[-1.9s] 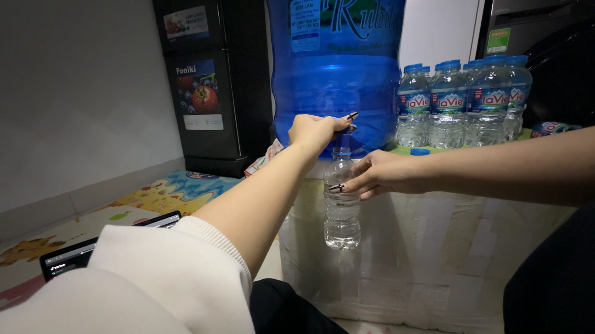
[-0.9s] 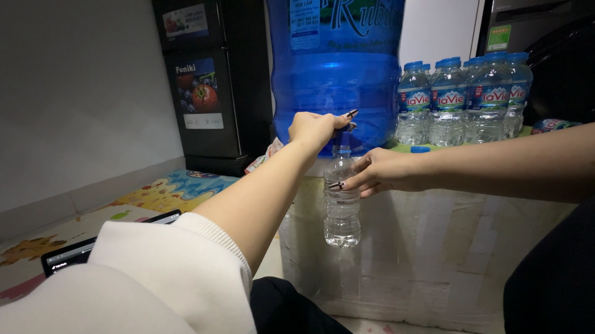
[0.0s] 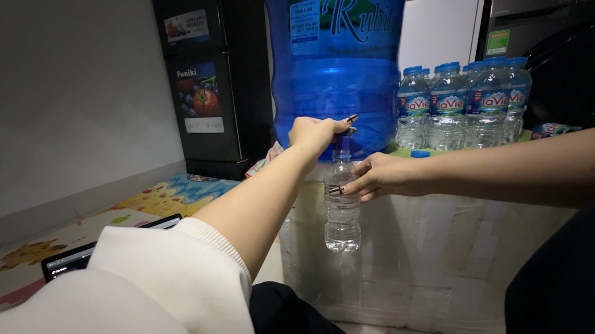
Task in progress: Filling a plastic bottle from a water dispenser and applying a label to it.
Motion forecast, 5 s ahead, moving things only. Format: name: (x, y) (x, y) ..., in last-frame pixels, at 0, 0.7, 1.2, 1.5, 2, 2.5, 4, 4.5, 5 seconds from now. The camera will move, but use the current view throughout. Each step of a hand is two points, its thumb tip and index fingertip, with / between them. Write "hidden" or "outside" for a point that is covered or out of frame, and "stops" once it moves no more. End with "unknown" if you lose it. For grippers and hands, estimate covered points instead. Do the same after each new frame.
right hand: (332, 196)/(351, 173) (332, 197)/(349, 174) (333, 197)/(351, 173) (333, 198)/(348, 176) (336, 198)/(341, 183) (337, 196)/(341, 185) stops

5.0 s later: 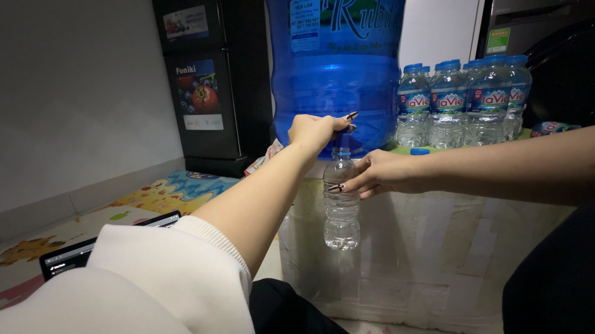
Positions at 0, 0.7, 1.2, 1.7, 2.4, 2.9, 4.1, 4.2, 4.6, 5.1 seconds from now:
clear plastic bottle: (341, 202) (341, 203) (342, 203) (341, 203) (356, 216) (431, 210) (451, 193) (453, 193) (451, 187) (445, 178)
blue bottle cap: (420, 151) (420, 151) (420, 151) (420, 151) (420, 151) hidden (443, 117) hidden hidden hidden
left hand: (346, 121)/(335, 128) (346, 121)/(336, 128) (345, 121)/(336, 128) (345, 122)/(335, 127) (329, 126)/(327, 121) (424, 109)/(434, 97) (458, 102)/(433, 106) (468, 100)/(433, 111) (464, 116)/(455, 117) (467, 107)/(451, 101)
right hand: (335, 194)/(339, 187) (335, 194)/(338, 187) (336, 193)/(339, 185) (335, 193)/(339, 185) (349, 211)/(354, 201) (425, 201)/(430, 187) (444, 185)/(450, 172) (442, 186)/(448, 174) (438, 179)/(446, 168) (439, 162)/(447, 153)

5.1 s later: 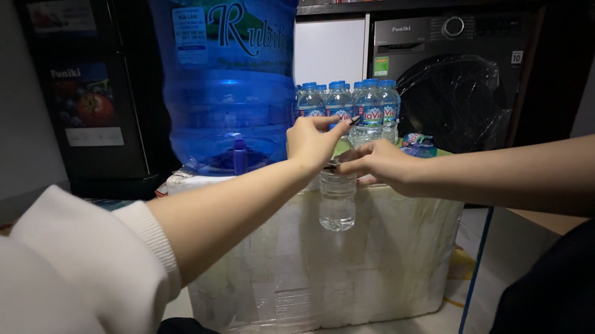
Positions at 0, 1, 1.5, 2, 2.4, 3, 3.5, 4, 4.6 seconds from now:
clear plastic bottle: (337, 186) (343, 175) (342, 180) (322, 193) (346, 155) (333, 107) (331, 116) (332, 123) (325, 117)
blue bottle cap: hidden (344, 115) (332, 122) (318, 130) (331, 103) (345, 73) (339, 78) (337, 82) hidden
left hand: (349, 123)/(339, 118) (346, 110)/(363, 107) (358, 115)/(354, 112) (310, 99)/(341, 93) (355, 90)/(336, 104) (352, 65)/(356, 63) (345, 75)/(333, 79) (339, 84)/(334, 81) (377, 79)/(385, 56)
right hand: (330, 172)/(339, 163) (342, 167)/(338, 160) (336, 172)/(340, 159) (324, 185)/(312, 175) (330, 147)/(339, 134) (338, 115)/(339, 98) (335, 115)/(346, 106) (330, 115)/(350, 100) (438, 146)/(399, 130)

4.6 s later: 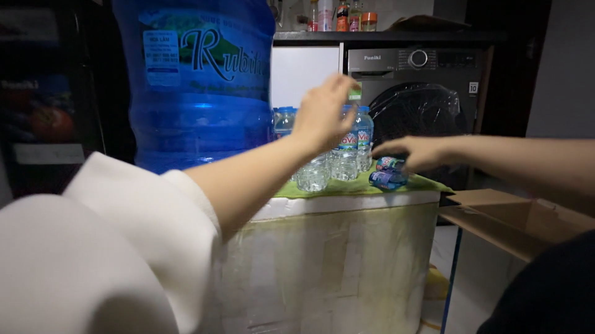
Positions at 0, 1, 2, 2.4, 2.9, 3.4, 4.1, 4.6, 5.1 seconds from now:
clear plastic bottle: (313, 162) (313, 162) (313, 162) (313, 162) (313, 162) (313, 162) (313, 162) (313, 162) (310, 145)
blue LaVie bottle label: (390, 166) (324, 171) (329, 189) (325, 190) (316, 178) (393, 193) (346, 164) (302, 174) (361, 177)
left hand: (351, 107)/(358, 86) (320, 164)/(318, 152) (320, 172)/(318, 174) (317, 169)/(317, 170) (290, 157)/(295, 157) (274, 161)/(276, 165) (322, 140)/(319, 137) (292, 166)/(292, 160) (330, 150)/(289, 131)
right hand: (409, 171)/(372, 155) (346, 165)/(340, 164) (345, 168)/(335, 174) (341, 166)/(334, 173) (356, 156)/(349, 155) (368, 143)/(365, 144) (344, 179)/(322, 154) (348, 176)/(339, 172) (366, 167)/(356, 165)

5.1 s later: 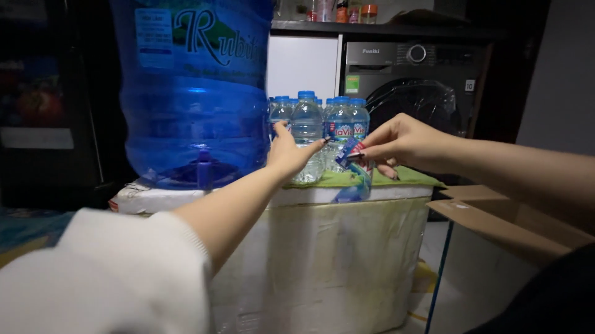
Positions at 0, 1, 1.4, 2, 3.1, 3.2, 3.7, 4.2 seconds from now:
clear plastic bottle: (308, 136) (309, 184) (311, 181) (307, 176) (320, 174) stops
blue bottle cap: (306, 95) (306, 128) (310, 123) (317, 114) (345, 105) (344, 106) (343, 107) (339, 111)
blue LaVie bottle label: (356, 168) (342, 165) (341, 164) (326, 151) (336, 149) (336, 148) (332, 149) (330, 153)
left hand: (326, 143)/(286, 124) (297, 131)/(331, 157) (314, 143)/(324, 161) (297, 133)/(328, 155) (307, 146)/(339, 176) (308, 152)/(339, 178) (311, 154)/(338, 179) (317, 167)/(342, 185)
right hand: (361, 161)/(352, 159) (340, 138)/(331, 137) (346, 146)/(338, 146) (344, 154)/(344, 154) (342, 160)/(321, 153) (342, 159)/(321, 153) (330, 156)/(337, 149) (332, 152)/(334, 151)

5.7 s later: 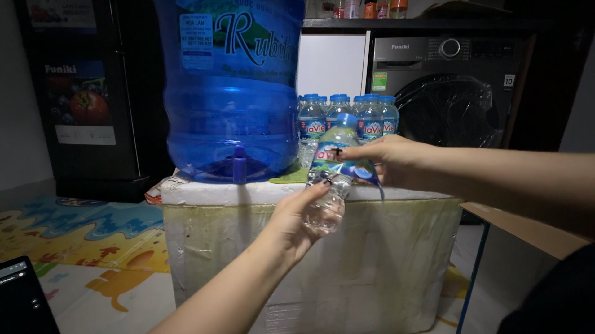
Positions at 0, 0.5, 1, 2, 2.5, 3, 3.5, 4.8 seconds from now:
clear plastic bottle: (331, 174) (302, 167) (286, 156) (302, 160) (305, 160) (328, 176) (331, 182) (330, 187)
blue bottle cap: (347, 121) (305, 110) (283, 81) (303, 85) (302, 88) (331, 119) (329, 128) (328, 131)
blue LaVie bottle label: (340, 161) (312, 149) (289, 139) (302, 149) (303, 140) (328, 167) stops
left hand: (333, 183)/(332, 187) (286, 173)/(309, 184) (257, 169)/(315, 159) (295, 179)/(322, 176) (295, 176)/(355, 177) (315, 143)/(316, 158) (348, 156)/(330, 153) (352, 191)/(329, 160)
right hand: (335, 157)/(345, 160) (343, 156)/(344, 152) (325, 147)/(328, 148) (326, 159)/(296, 157) (323, 147)/(297, 155) (333, 165)/(327, 167) (330, 149)/(333, 171) (330, 164)/(328, 177)

